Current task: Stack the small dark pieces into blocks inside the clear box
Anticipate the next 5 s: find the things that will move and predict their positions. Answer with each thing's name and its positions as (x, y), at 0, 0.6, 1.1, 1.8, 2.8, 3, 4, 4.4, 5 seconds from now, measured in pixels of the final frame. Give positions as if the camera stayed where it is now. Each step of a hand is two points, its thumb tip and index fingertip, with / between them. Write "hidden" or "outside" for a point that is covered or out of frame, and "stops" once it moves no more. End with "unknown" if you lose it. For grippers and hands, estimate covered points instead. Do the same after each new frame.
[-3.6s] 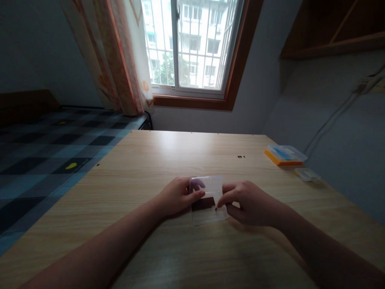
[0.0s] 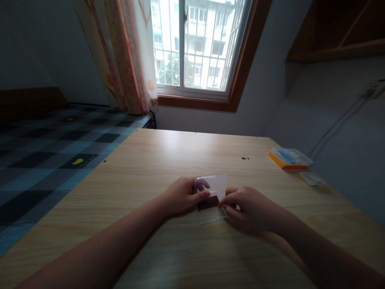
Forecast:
small dark piece: (242, 158) (242, 158) (242, 158) (242, 158) (242, 156) (244, 156) (222, 215) (228, 215) (228, 213)
small dark piece: (245, 158) (245, 158) (245, 158) (245, 158) (243, 156) (245, 156) (222, 215) stops
right hand: (228, 209)/(225, 217) (229, 212)/(222, 218) (230, 212)/(221, 217) (249, 166)/(248, 155) (243, 157)/(242, 157) (245, 156)/(245, 156) (228, 214)/(223, 219) (234, 210)/(224, 214) (238, 213)/(228, 218)

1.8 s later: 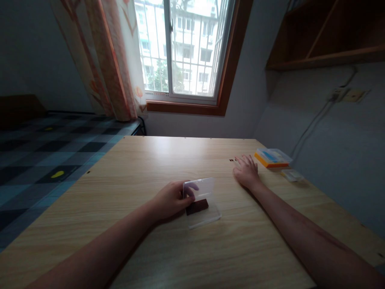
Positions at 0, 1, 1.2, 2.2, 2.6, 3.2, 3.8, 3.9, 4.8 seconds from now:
small dark piece: (230, 160) (230, 159) (232, 159) (210, 218) (216, 218) (216, 216) (210, 203) stops
small dark piece: (232, 160) (231, 159) (233, 159) (210, 219) stops
right hand: (237, 168)/(236, 158) (231, 159)/(231, 160) (233, 159)/(233, 158) (216, 217)/(211, 223) (221, 212)/(212, 217) (225, 214)/(217, 221) (217, 203)/(216, 209) stops

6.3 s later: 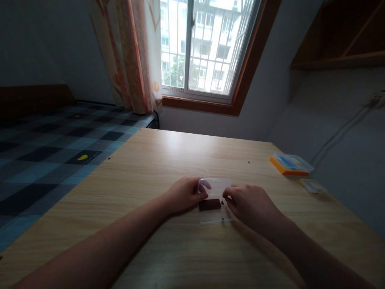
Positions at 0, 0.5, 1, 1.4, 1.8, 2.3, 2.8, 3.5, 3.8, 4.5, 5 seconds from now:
right hand: (229, 199)/(228, 205) (231, 203)/(227, 210) (231, 204)/(223, 207) (230, 204)/(223, 208) (232, 202)/(223, 204) (230, 203)/(223, 205) (237, 203)/(227, 210) (239, 215)/(223, 222) (237, 216)/(225, 221) (233, 216)/(228, 221) (229, 205)/(231, 213)

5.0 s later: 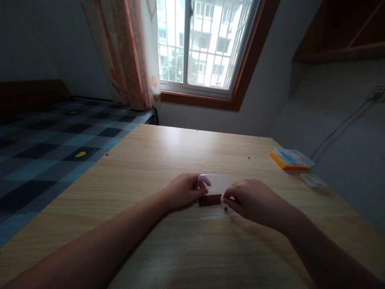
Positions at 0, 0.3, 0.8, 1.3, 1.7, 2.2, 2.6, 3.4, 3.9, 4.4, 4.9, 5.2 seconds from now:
small dark piece: (226, 209) (226, 209) (225, 206) (224, 206) (223, 206) (223, 205) (222, 207) (216, 205) (222, 192) (223, 190) (225, 192) (226, 192)
left hand: (204, 192)/(209, 189) (204, 191)/(209, 189) (205, 191)/(209, 189) (204, 191)/(209, 189) (204, 191)/(209, 189) (204, 191)/(209, 189) (204, 191)/(209, 189) (204, 191)/(209, 189) (203, 176)/(205, 158) (221, 192)/(223, 189) (224, 199)/(231, 198) (221, 200)/(232, 200)
right hand: (229, 200)/(230, 208) (234, 206)/(228, 211) (233, 207)/(228, 212) (232, 209)/(228, 216) (233, 207)/(230, 215) (231, 202)/(228, 209) (229, 207)/(226, 212) (223, 206)/(219, 209) (225, 191)/(223, 193) (223, 194)/(222, 192) (224, 198)/(219, 195) (225, 199)/(220, 198)

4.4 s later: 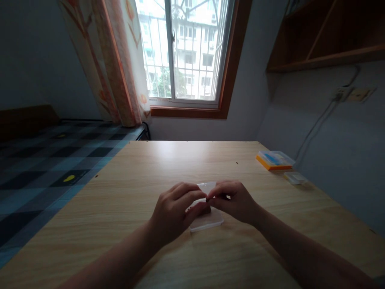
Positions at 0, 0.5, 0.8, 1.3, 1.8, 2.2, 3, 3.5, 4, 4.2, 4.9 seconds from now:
small dark piece: (208, 200) (209, 201) (209, 201) (206, 202) (205, 200) (206, 202) (212, 214) (210, 218) (213, 220) (214, 215) (213, 204)
left hand: (204, 202)/(206, 199) (207, 209)/(213, 206) (204, 209)/(213, 208) (206, 206)/(208, 203) (204, 202)/(205, 203) (203, 205)/(206, 204) (193, 190)/(196, 180) (193, 188)/(195, 176) (190, 191)/(192, 178) (187, 193)/(196, 182) (189, 194)/(199, 186)
right hand: (208, 203)/(207, 202) (208, 207)/(206, 205) (209, 208)/(206, 207) (209, 206)/(205, 204) (207, 205)/(204, 203) (207, 207)/(205, 205) (217, 214)/(213, 217) (217, 219)/(212, 221) (223, 218)/(214, 224) (223, 214)/(215, 220) (219, 206)/(218, 212)

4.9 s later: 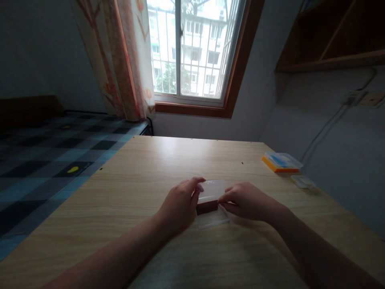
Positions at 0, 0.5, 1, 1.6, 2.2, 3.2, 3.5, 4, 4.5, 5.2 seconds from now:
small dark piece: (242, 163) (242, 163) (242, 163) (242, 163) (243, 169) (221, 215) (222, 215) (222, 211) (220, 203) (219, 201)
left hand: (196, 191)/(206, 184) (196, 191)/(206, 183) (196, 191)/(205, 182) (198, 192)/(204, 179) (199, 192)/(204, 178) (199, 194)/(204, 180) (199, 194)/(205, 181) (198, 198)/(206, 186) stops
right hand: (225, 205)/(224, 211) (226, 205)/(227, 212) (242, 168)/(238, 167) (245, 168)/(245, 160) (244, 170)/(242, 171) (226, 213)/(219, 217) (234, 215)/(222, 218) (232, 213)/(224, 220) (229, 206)/(221, 210) (227, 205)/(220, 209)

